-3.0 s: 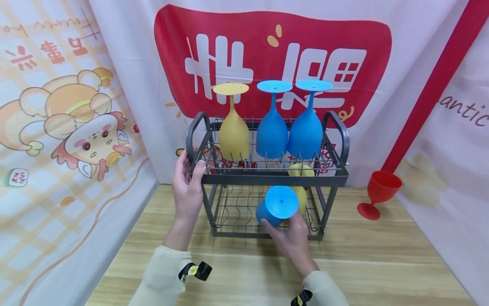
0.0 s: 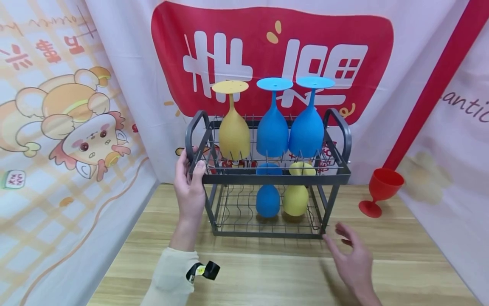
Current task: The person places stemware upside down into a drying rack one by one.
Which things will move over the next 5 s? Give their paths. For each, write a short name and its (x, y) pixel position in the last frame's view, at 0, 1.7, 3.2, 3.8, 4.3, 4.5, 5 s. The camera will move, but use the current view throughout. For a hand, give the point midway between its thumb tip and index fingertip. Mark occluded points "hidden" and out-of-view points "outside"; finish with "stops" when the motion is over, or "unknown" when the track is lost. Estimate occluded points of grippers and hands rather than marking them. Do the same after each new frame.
red plastic goblet: (382, 189) (382, 189) (365, 186) (372, 190) (371, 205) (368, 211) (337, 224)
left hand: (192, 153) (192, 154) (193, 154) (193, 154) (191, 155) (189, 166) (218, 206)

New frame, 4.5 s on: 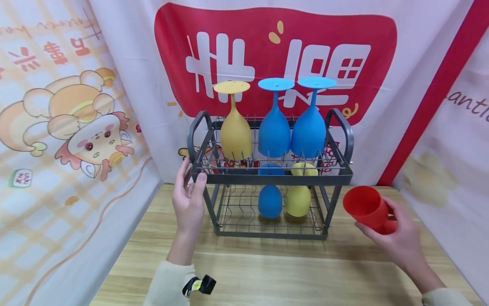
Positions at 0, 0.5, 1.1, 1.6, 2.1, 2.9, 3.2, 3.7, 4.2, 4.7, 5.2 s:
red plastic goblet: (371, 212) (340, 225) (298, 236) (292, 236) (292, 233) (304, 234) (306, 238) (309, 237) (300, 229) (272, 224) (248, 214)
left hand: (192, 166) (221, 206) (266, 226) (270, 229) (270, 226) (278, 228) (280, 231) (276, 230) (219, 204) (188, 163) (195, 151)
right hand: (364, 209) (333, 223) (286, 238) (277, 239) (285, 236) (299, 234) (300, 236) (302, 234) (291, 224) (263, 223) (242, 215)

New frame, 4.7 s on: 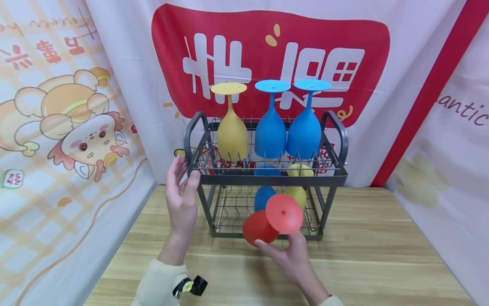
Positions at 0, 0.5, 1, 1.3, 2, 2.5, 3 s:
red plastic goblet: (269, 224) (246, 214) (239, 203) (236, 203) (238, 202) (237, 201) (232, 198)
left hand: (185, 164) (192, 151) stops
right hand: (260, 223) (238, 215) (233, 204) (231, 204) (234, 203) stops

